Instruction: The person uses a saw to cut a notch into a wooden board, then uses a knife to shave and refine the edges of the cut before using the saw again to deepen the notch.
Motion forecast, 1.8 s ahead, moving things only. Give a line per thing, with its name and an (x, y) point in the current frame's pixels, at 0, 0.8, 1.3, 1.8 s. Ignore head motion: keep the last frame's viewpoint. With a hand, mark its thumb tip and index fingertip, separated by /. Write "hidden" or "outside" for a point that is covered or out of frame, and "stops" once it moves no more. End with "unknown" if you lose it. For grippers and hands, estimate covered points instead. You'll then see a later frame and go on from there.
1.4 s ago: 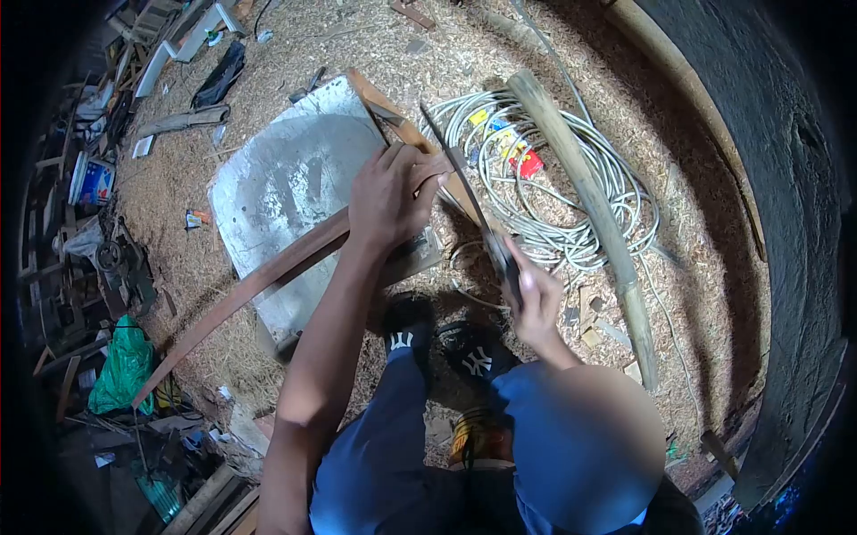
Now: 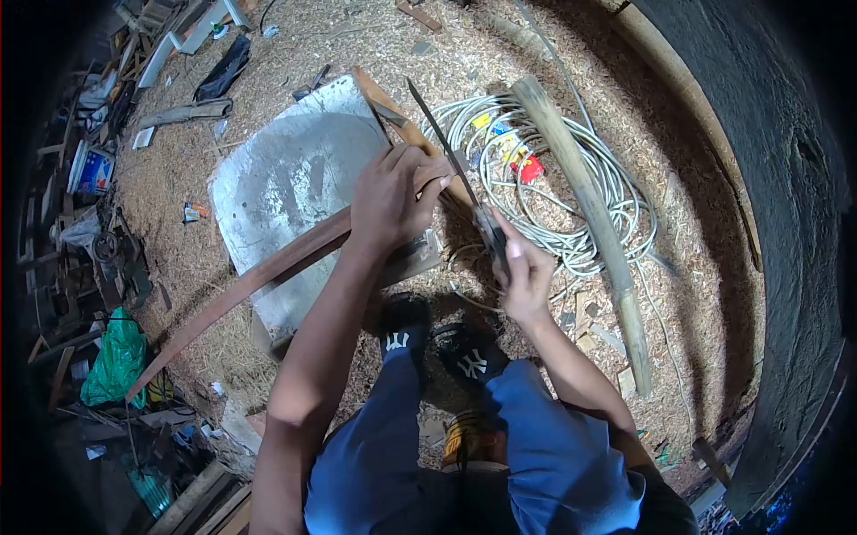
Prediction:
hand saw with dark handle: (467, 187) (488, 239) (485, 235) (488, 243)
right hand: (506, 239)/(497, 211) (528, 294)/(515, 264) (524, 288)/(514, 259) (527, 299)/(516, 270)

